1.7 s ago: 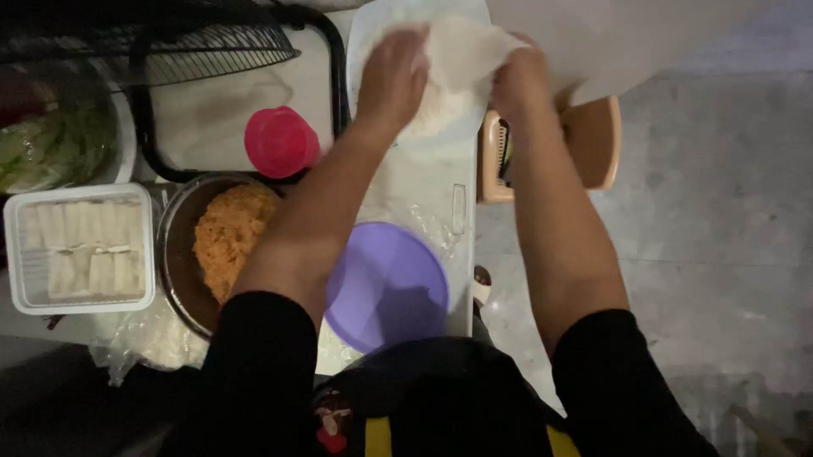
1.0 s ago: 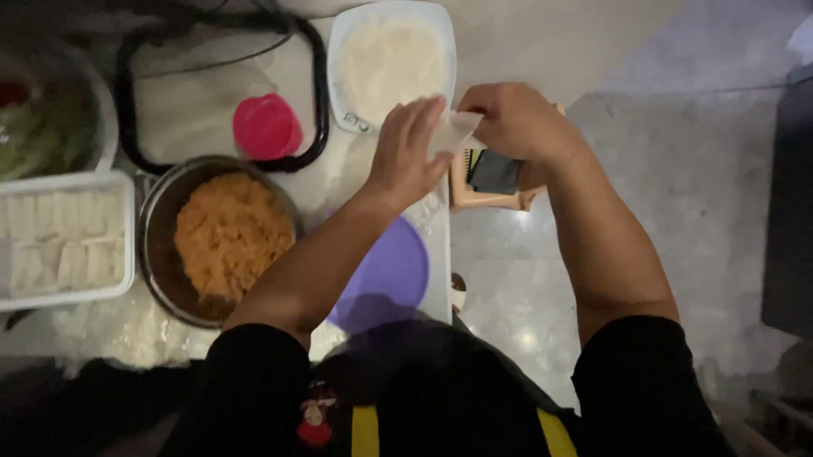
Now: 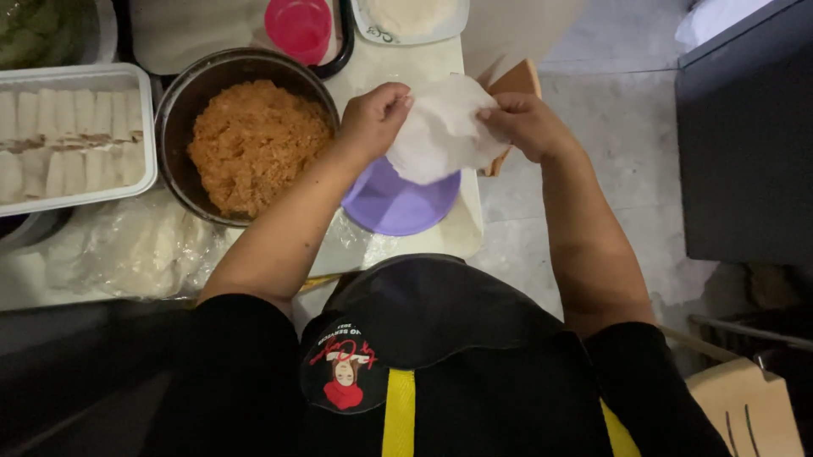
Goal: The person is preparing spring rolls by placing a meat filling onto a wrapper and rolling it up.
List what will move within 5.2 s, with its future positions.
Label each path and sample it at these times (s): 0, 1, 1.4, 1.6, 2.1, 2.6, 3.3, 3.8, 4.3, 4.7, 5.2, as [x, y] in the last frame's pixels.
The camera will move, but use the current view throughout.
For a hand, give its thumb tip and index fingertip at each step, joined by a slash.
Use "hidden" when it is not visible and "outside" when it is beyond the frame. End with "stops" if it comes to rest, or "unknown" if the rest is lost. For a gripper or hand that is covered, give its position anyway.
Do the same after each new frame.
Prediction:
thin white spring roll wrapper: [445, 127] [403, 145] [390, 153] [385, 157] [390, 182] [384, 172] [376, 163] [383, 167] [390, 169] [384, 148] [399, 143]
small yellow measuring spoon: hidden [298, 178] [298, 178] [298, 178] [315, 170] [265, 156] [310, 171] [290, 168] [302, 156] [420, 136] [419, 187]
left hand: [409, 101]/[406, 92] [379, 193]/[383, 186] [386, 204]/[389, 195] [381, 207]/[382, 203] [381, 206]/[378, 201] [388, 203]/[380, 199] [382, 197]/[373, 197] [384, 197]/[381, 190] [341, 182]/[348, 180] [382, 196]/[385, 190] [385, 193]/[385, 188]
right hand: [482, 112]/[478, 119] [405, 195]/[401, 186] [406, 201]/[400, 196] [402, 205]/[400, 200] [337, 160]/[340, 157] [294, 147]/[281, 147] [318, 156]/[311, 160] [298, 164]/[296, 164] [314, 147]/[312, 149] [438, 145]/[425, 134] [442, 199]/[425, 187]

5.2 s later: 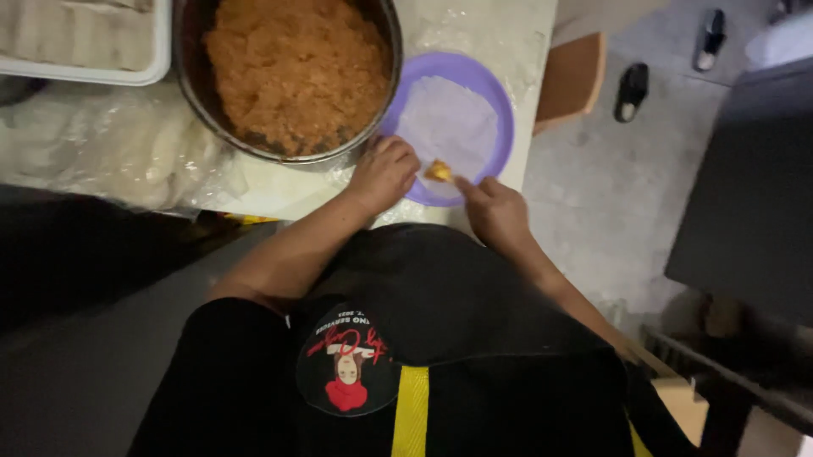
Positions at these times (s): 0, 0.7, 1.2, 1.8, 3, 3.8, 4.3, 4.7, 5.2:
small yellow measuring spoon: [450, 176] [454, 178] [449, 177] [465, 167] [436, 164] [454, 168] [473, 139] [446, 167] [457, 152]
left hand: [410, 172]/[412, 166] [427, 182]/[429, 168] [440, 178]/[437, 152] [422, 182]/[431, 175] [408, 186]/[397, 157] [419, 183]/[420, 180] [417, 185]/[418, 181] [427, 182]/[426, 183] [430, 178]/[431, 172]
right hand: [471, 196]/[456, 179] [471, 196]/[466, 181] [467, 203]/[456, 182] [476, 191]/[471, 169] [461, 183]/[447, 163] [468, 184]/[469, 171] [497, 172]/[486, 152] [477, 178]/[460, 163] [492, 171]/[472, 150]

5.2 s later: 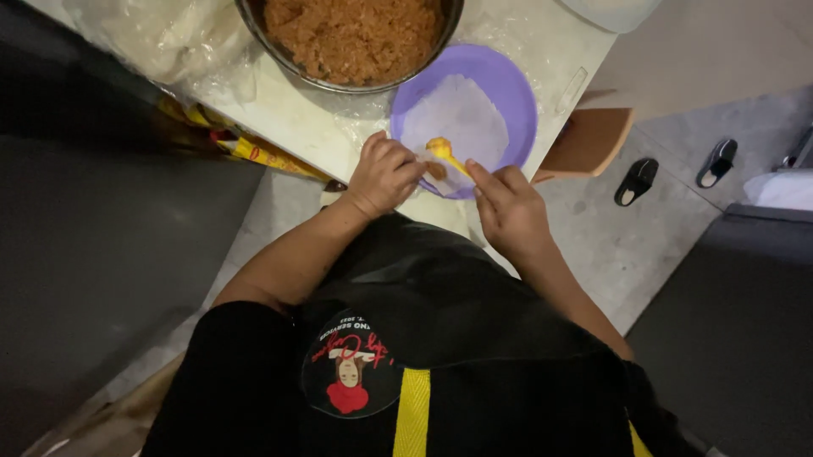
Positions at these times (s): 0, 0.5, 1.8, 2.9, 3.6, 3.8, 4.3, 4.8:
thin white spring roll wrapper: [453, 129] [459, 130] [451, 130] [465, 169] [473, 143] [470, 126] stops
small yellow measuring spoon: [452, 160] [445, 157] [436, 165] [372, 92] [464, 100] [470, 151] [446, 166] [439, 171]
left hand: [418, 175]/[421, 169] [416, 174]/[419, 167] [417, 173]/[417, 167] [447, 201]/[451, 197] [439, 188]/[444, 182] [435, 176]/[435, 173] [431, 173]/[428, 163] [429, 167]/[425, 158]
right hand: [476, 192]/[467, 164] [468, 184]/[460, 159] [464, 190]/[453, 166] [390, 97]/[378, 88] [490, 104]/[473, 94] [497, 156]/[483, 145] [474, 189]/[464, 169] [464, 193]/[454, 174]

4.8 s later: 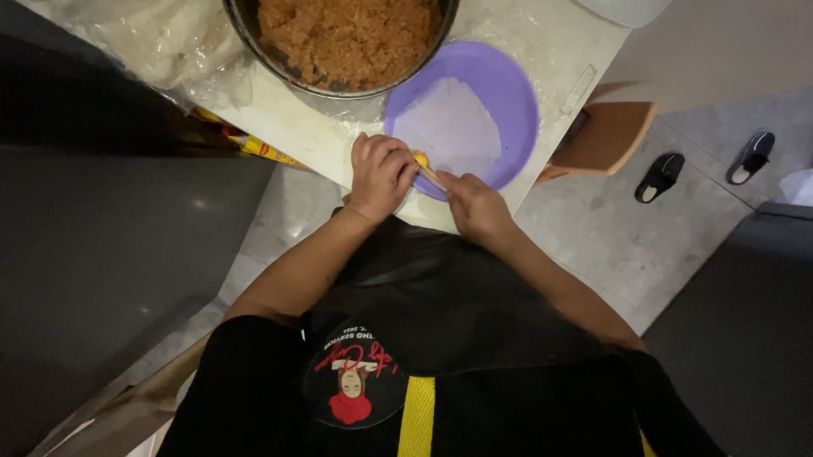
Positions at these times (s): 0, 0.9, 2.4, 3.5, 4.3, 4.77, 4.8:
thin white spring roll wrapper: [447, 129] [449, 133] [412, 171] [427, 165] [466, 160] [464, 165] [465, 167]
small yellow measuring spoon: [428, 170] [457, 175] [382, 82] [356, 101] stops
left hand: [416, 167]/[411, 159] [409, 181]/[410, 175] [385, 195]/[384, 180] [458, 166]/[475, 160] [503, 132]/[515, 131] [518, 141]/[524, 140] [517, 142]/[522, 140]
right hand: [449, 193]/[439, 174] [475, 193]/[465, 174] [394, 109]/[389, 82] [426, 222]/[433, 211] [480, 188]/[488, 188] [496, 182]/[520, 163] [496, 182]/[519, 164]

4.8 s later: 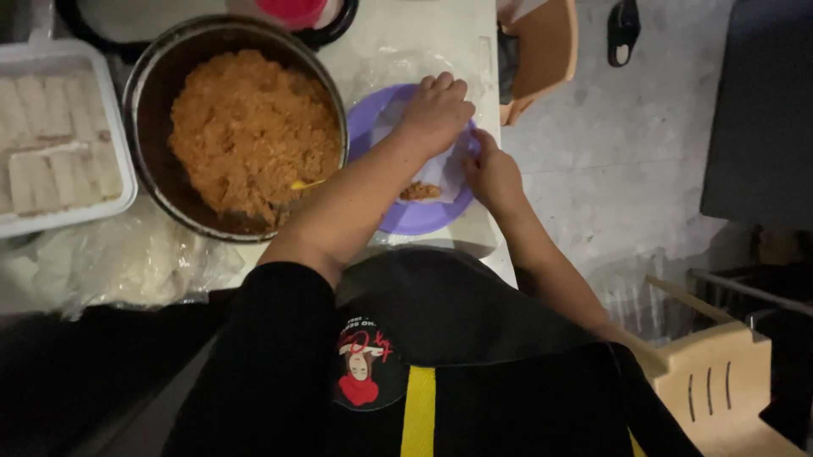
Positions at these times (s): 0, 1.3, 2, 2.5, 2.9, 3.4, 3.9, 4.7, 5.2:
thin white spring roll wrapper: [432, 165] [425, 162] [423, 157] [426, 155] [412, 141] [420, 148] [411, 145] [407, 152] [421, 148]
left hand: [458, 115]/[462, 110] [447, 120]/[440, 108] [439, 98]/[434, 88] [446, 109]/[440, 82] [453, 141]/[442, 124] [417, 143]/[410, 128] [391, 167]/[373, 153] [392, 158]/[383, 153] [414, 171]/[416, 144]
right hand: [467, 158]/[476, 129] [444, 170]/[449, 147] [440, 191]/[443, 165] [424, 195]/[427, 167] [422, 199]/[419, 188] [438, 183]/[438, 143] [438, 179]/[439, 145] [423, 161]/[408, 141] [438, 149]/[429, 132]

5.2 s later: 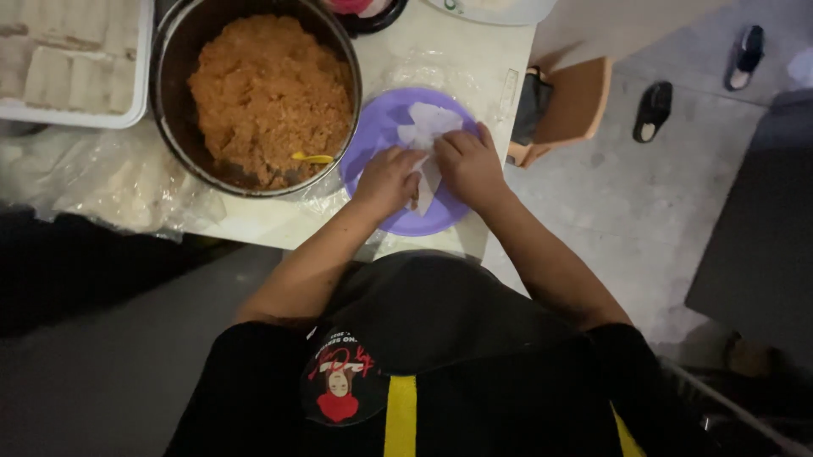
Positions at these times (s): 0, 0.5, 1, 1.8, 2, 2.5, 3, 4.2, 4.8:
left hand: [416, 175]/[423, 150] [421, 182]/[426, 164] [429, 117]/[435, 99] [433, 117]/[431, 98] [423, 145]/[428, 129] [434, 167]/[435, 138] [440, 163]/[439, 137] [400, 207]/[417, 193] [402, 209]/[409, 205]
right hand: [443, 160]/[437, 142] [442, 167]/[433, 155] [446, 169]/[440, 160] [444, 173]/[439, 162] [448, 169]/[440, 154] [455, 155]/[453, 141] [454, 153]/[452, 135] [444, 166]/[423, 144] [446, 182]/[435, 168]

